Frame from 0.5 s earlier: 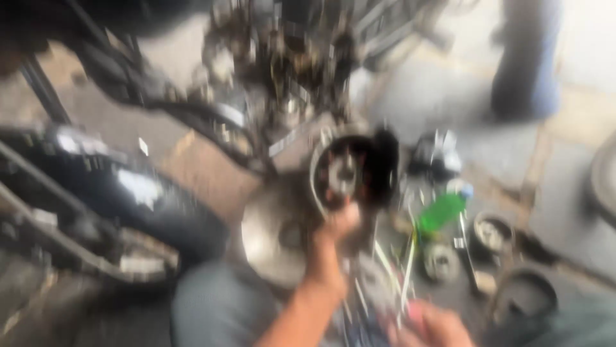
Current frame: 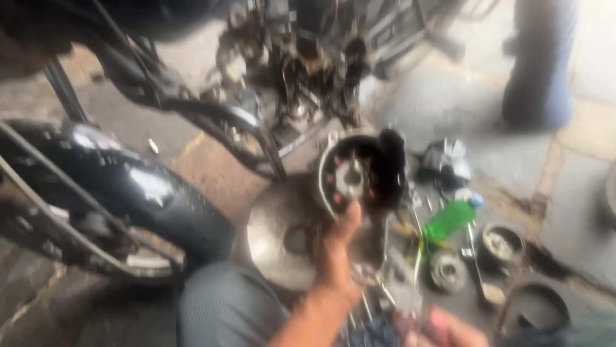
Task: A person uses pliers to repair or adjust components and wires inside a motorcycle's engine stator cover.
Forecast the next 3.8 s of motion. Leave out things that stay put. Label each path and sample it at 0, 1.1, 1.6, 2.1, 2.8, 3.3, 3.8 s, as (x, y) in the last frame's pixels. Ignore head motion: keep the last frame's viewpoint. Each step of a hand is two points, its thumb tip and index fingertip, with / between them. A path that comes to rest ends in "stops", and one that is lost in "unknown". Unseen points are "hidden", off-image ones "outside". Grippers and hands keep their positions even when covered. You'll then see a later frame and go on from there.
metal engine stator cover with copper coils: (363, 195) (346, 186) (347, 186) (348, 184) (350, 194) stops
red-handled pliers: (410, 307) (409, 305) (398, 298) (387, 292) (401, 305) (393, 304) hidden
left hand: (355, 205)/(372, 196) (351, 211)/(364, 194) (352, 212)/(365, 203) (351, 211)/(366, 212) (355, 217)/(370, 201) (358, 216)/(365, 199) (352, 220)/(366, 217)

